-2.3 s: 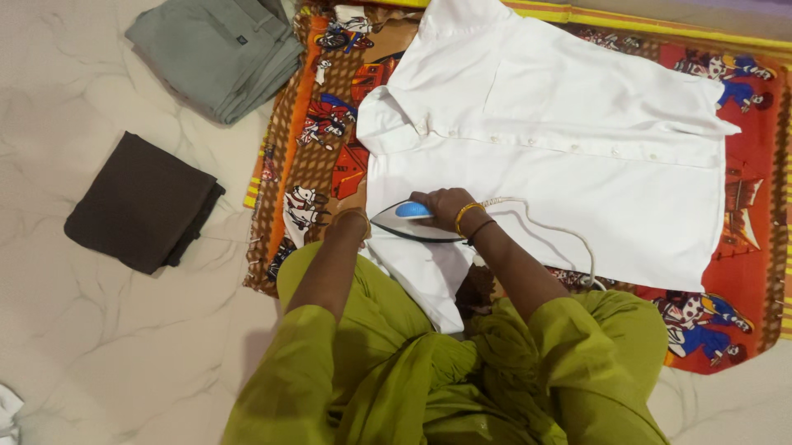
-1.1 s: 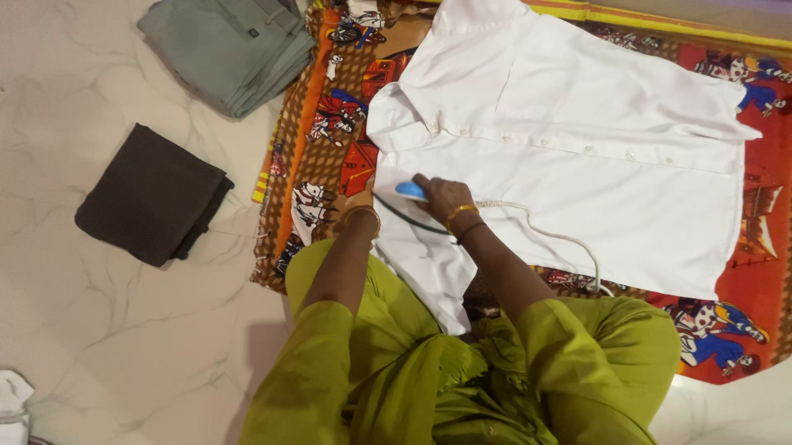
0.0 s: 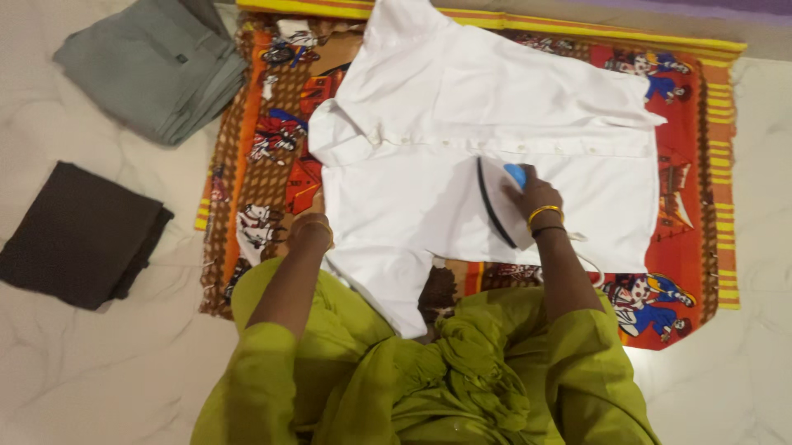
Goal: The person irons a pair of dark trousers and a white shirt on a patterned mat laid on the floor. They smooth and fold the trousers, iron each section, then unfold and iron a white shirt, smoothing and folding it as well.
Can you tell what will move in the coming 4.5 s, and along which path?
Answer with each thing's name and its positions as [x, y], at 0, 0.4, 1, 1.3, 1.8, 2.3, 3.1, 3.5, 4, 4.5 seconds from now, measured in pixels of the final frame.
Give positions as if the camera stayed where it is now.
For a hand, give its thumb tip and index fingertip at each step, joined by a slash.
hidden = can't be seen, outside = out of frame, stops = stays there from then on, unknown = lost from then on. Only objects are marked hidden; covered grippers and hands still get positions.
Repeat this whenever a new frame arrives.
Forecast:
white and blue electric iron: [507, 200] [504, 200] [604, 208] [611, 208] [640, 213] [679, 278] [710, 299] [710, 299] [710, 291] [520, 194]
left hand: [342, 223]/[312, 217] [409, 210]/[396, 178] [402, 211]/[399, 182] [400, 212]/[397, 183] [400, 211]/[399, 182] [403, 210]/[402, 181] [404, 212]/[402, 183] [403, 212]/[401, 183] [416, 230]/[411, 192] [406, 249]/[416, 243]
right hand: [503, 184]/[520, 167] [505, 183]/[509, 160] [610, 189]/[628, 171] [623, 190]/[639, 172] [651, 195]/[670, 177] [689, 263]/[712, 246] [637, 260]/[658, 258] [655, 281]/[672, 266] [716, 284]/[753, 260] [532, 186]/[530, 161]

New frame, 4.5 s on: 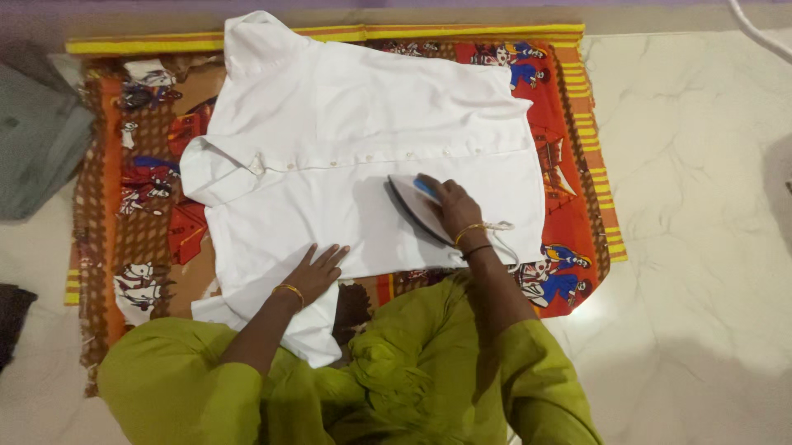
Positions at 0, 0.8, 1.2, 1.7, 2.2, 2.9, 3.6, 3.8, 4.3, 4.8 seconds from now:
white and blue electric iron: [422, 208] [522, 197] [530, 201] [559, 260] [579, 277] [582, 268] stops
white button-up shirt: [361, 163] [361, 163] [361, 163] [361, 163] [361, 163] [359, 178] [353, 188] [353, 216] [346, 229] [350, 226]
left hand: [321, 281]/[331, 273] [325, 290]/[319, 284] [324, 287]/[322, 279] [311, 289]/[320, 282] [313, 279]/[309, 263] [185, 146]/[160, 155] [161, 176]/[163, 175] [168, 230]/[160, 226] [186, 266]/[169, 257] [190, 193]/[172, 187]
right hand: [430, 199]/[423, 175] [528, 185]/[539, 161] [537, 190]/[548, 165] [566, 247]/[578, 223] [562, 239]/[589, 221] [509, 151]/[536, 135] [547, 158]/[553, 171] [551, 206]/[561, 214] [467, 240]/[482, 210] [476, 183]/[496, 157]

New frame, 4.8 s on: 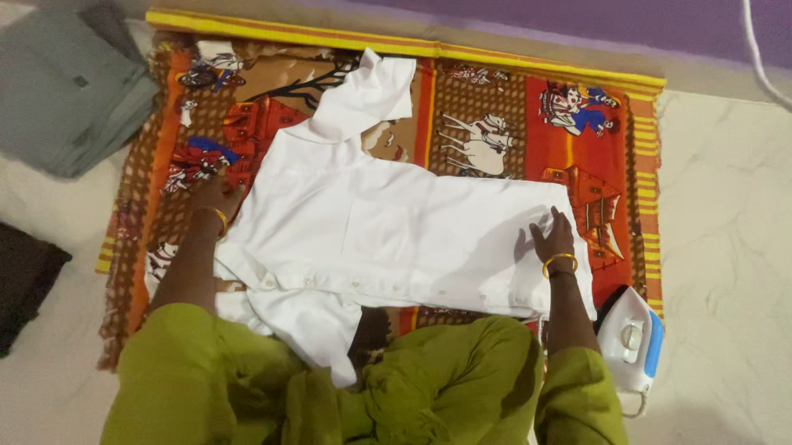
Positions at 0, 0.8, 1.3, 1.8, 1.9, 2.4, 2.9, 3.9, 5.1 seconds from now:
white and blue electric iron: [630, 340] [630, 340] [630, 340] [630, 340] [620, 339] [575, 278] [285, 277] [249, 244] [287, 221]
white button-up shirt: [390, 245] [396, 227] [388, 239] stops
left hand: [242, 188]/[226, 179] [273, 110]/[252, 98] [334, 246]/[339, 214] [266, 259]/[265, 224] [255, 272]/[250, 234] [262, 278]/[258, 241] [233, 267]/[211, 228] [222, 252]/[211, 232] [260, 260]/[226, 235]
right hand: [529, 224]/[555, 202] [565, 170]/[581, 154] [474, 227]/[490, 201] [606, 308]/[637, 284] [621, 326]/[647, 300] [589, 277]/[592, 239] [305, 267]/[269, 238] [248, 232]/[225, 209] [299, 211]/[269, 188]

